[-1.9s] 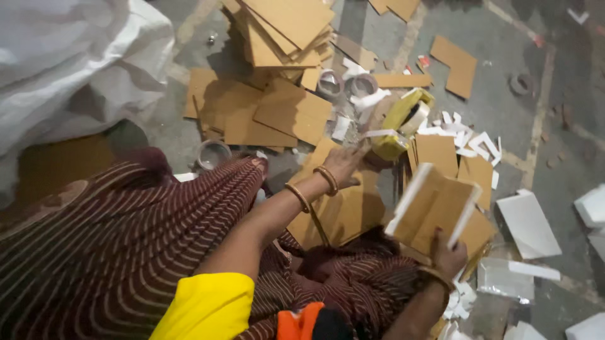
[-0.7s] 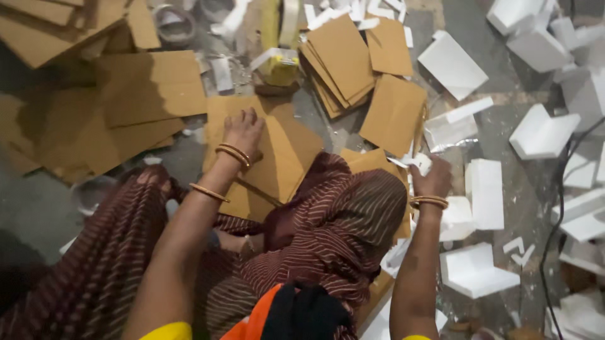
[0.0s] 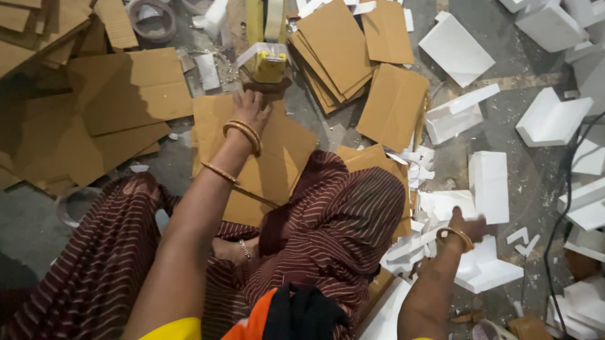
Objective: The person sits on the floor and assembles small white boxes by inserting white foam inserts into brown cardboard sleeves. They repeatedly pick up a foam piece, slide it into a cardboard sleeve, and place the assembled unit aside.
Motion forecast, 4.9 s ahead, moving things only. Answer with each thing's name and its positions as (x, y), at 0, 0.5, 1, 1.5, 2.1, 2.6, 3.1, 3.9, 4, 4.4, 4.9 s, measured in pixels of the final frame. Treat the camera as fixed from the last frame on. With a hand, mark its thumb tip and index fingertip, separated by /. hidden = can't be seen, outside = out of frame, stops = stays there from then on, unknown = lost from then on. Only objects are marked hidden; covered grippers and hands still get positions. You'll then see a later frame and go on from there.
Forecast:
white L-shaped foam piece: (448, 208) (450, 213) (502, 180) (216, 129) (234, 141) (242, 134) (242, 130) (253, 120) (255, 120) (257, 117) (249, 122)
creased brown cardboard sleeve: (392, 107) (392, 107) (392, 107) (392, 107) (392, 107) (392, 107) (392, 107) (392, 107) (392, 107) (397, 93) (420, 86)
left hand: (260, 130)/(267, 101) (249, 166)/(251, 114) (230, 126)/(229, 107) (230, 91)/(226, 84) (253, 114)/(249, 107) (250, 128)/(254, 112) (215, 92)/(203, 82) (260, 125)/(249, 98) (257, 119)/(249, 96) (254, 118)/(249, 98) (260, 121)/(246, 103)
right hand: (454, 204)/(484, 213) (459, 207)/(449, 217) (508, 195)/(518, 191) (257, 171)/(255, 150) (268, 163)/(250, 139) (290, 131)/(317, 92) (284, 129)/(300, 108) (274, 124)/(291, 108) (288, 124)/(293, 104) (359, 108)/(393, 103) (404, 107)/(415, 95)

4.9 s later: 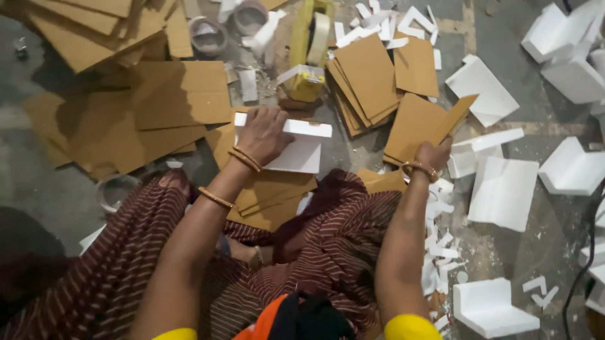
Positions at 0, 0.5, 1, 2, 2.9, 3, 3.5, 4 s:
white L-shaped foam piece: (289, 142) (297, 128) (298, 132) (289, 125) (287, 125) (285, 125) (283, 124) (276, 121)
creased brown cardboard sleeve: (448, 125) (300, 175) (296, 163) (289, 151) (291, 152) (289, 152) (284, 151) (278, 147)
left hand: (293, 139)/(283, 121) (291, 133)/(292, 116) (294, 125)/(294, 124) (284, 134)/(285, 114) (289, 139)/(289, 116) (292, 141)/(289, 116) (284, 131)/(287, 117) (274, 130)/(278, 116)
right hand: (431, 143)/(442, 133) (320, 201)/(309, 186) (311, 193)/(294, 172) (264, 184)/(277, 148) (337, 127)/(338, 110) (331, 129)/(334, 111) (318, 129)/(331, 113) (307, 125)/(315, 112)

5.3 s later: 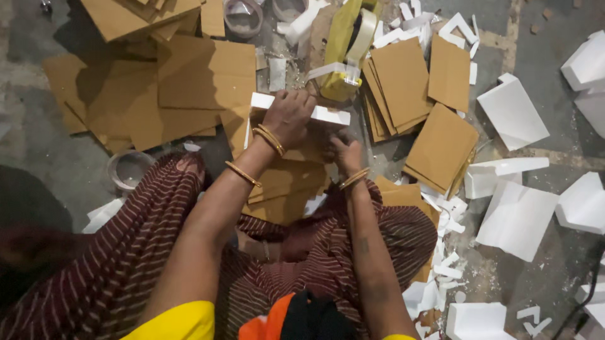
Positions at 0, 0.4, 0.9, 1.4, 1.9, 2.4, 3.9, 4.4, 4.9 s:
white L-shaped foam piece: (302, 113) (303, 114) (303, 116) (307, 129) (331, 132) (333, 132) (346, 125) (346, 134) (340, 138)
creased brown cardboard sleeve: (298, 140) (300, 140) (299, 142) (300, 155) (319, 155) (326, 155) (340, 152) (338, 157) (333, 161)
left hand: (304, 118)/(309, 106) (303, 123)/(310, 109) (304, 122)/(311, 112) (305, 142)/(317, 125) (294, 122)/(307, 110) (298, 127)/(310, 113) (314, 129)/(319, 112) (310, 132)/(321, 117) (307, 140)/(316, 124)
right hand: (332, 139)/(333, 137) (345, 132)/(352, 127) (337, 108)/(334, 104) (344, 137)/(346, 132) (360, 157)/(365, 139) (363, 74)/(359, 86) (356, 101)/(355, 97) (330, 114)/(334, 108) (331, 125)/(336, 121)

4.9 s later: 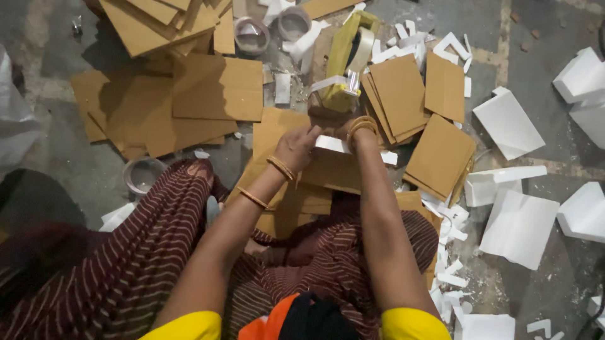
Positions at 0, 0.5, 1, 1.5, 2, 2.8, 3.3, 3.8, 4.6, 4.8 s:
white L-shaped foam piece: (342, 147) (345, 148) (351, 133) (301, 117) (294, 121) (301, 117) (303, 117) (304, 117) (305, 132) (305, 129)
creased brown cardboard sleeve: (337, 170) (334, 169) (342, 154) (304, 139) (288, 146) (294, 142) (296, 142) (297, 143) (293, 154) (293, 150)
left hand: (310, 149)/(319, 133) (309, 146)/(316, 133) (323, 162)/(313, 146) (338, 127)/(335, 105) (307, 136)/(315, 114) (323, 124)/(323, 109) (334, 141)/(323, 108) (319, 126)/(326, 113) (322, 145)/(329, 131) (317, 143)/(326, 130)
right hand: (334, 135)/(338, 132) (341, 163)/(343, 137) (364, 150)/(374, 132) (319, 182)/(329, 172) (368, 101)/(364, 100) (333, 143)/(331, 143) (335, 140)/(339, 141) (347, 106)/(341, 108) (338, 140)/(337, 136) (347, 137)/(348, 131)

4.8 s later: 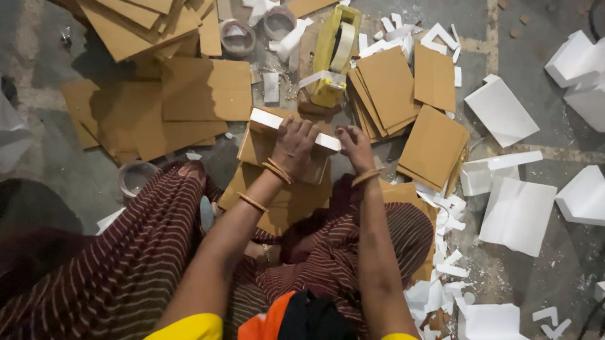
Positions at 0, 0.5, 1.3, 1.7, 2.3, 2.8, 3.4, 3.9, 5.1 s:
white L-shaped foam piece: (296, 131) (330, 138) (346, 139) (351, 132) (355, 133) (356, 133) (354, 134) (347, 132) (341, 149)
creased brown cardboard sleeve: (285, 153) (321, 160) (331, 160) (344, 156) (347, 156) (349, 157) (347, 157) (341, 157) (335, 172)
left hand: (308, 144)/(316, 131) (290, 132)/(299, 119) (312, 134)/(317, 119) (319, 134)/(318, 120) (317, 135)/(317, 125) (314, 140)/(316, 123) (330, 138)/(315, 127) (310, 141)/(313, 124) (304, 158)/(301, 141)
right hand: (339, 137)/(340, 131) (373, 151)/(372, 136) (322, 141)/(321, 138) (322, 143)/(320, 142) (330, 142)/(337, 141) (330, 149)/(330, 149) (325, 152)/(322, 149) (344, 105)/(347, 104) (320, 137)/(320, 137)

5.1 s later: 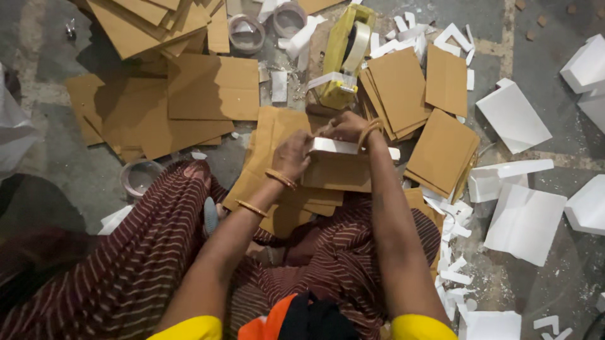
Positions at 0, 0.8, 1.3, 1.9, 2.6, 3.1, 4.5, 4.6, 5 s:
white L-shaped foam piece: (348, 148) (348, 149) (352, 150) (382, 136) hidden hidden hidden hidden hidden
creased brown cardboard sleeve: (340, 171) (335, 172) (338, 172) (365, 159) hidden hidden hidden hidden hidden
white L-shaped foam piece: (502, 178) (502, 178) (502, 178) (502, 178) (502, 178) (509, 177) (313, 178) (310, 182) (307, 170)
left hand: (309, 156)/(307, 139) (313, 156)/(314, 132) (333, 138)/(333, 134) (312, 159)/(298, 119) (302, 175)/(308, 148) (311, 177)/(316, 133) (297, 133)/(299, 122) (297, 136)/(299, 125) (326, 168)/(324, 157)
right hand: (326, 135)/(326, 135) (341, 165)/(344, 138) (344, 165)/(348, 137) (386, 162)/(404, 147) (254, 175)/(242, 132) (477, 182)/(514, 176) (343, 200)/(328, 186) (341, 201)/(319, 189) (315, 203)/(311, 184)

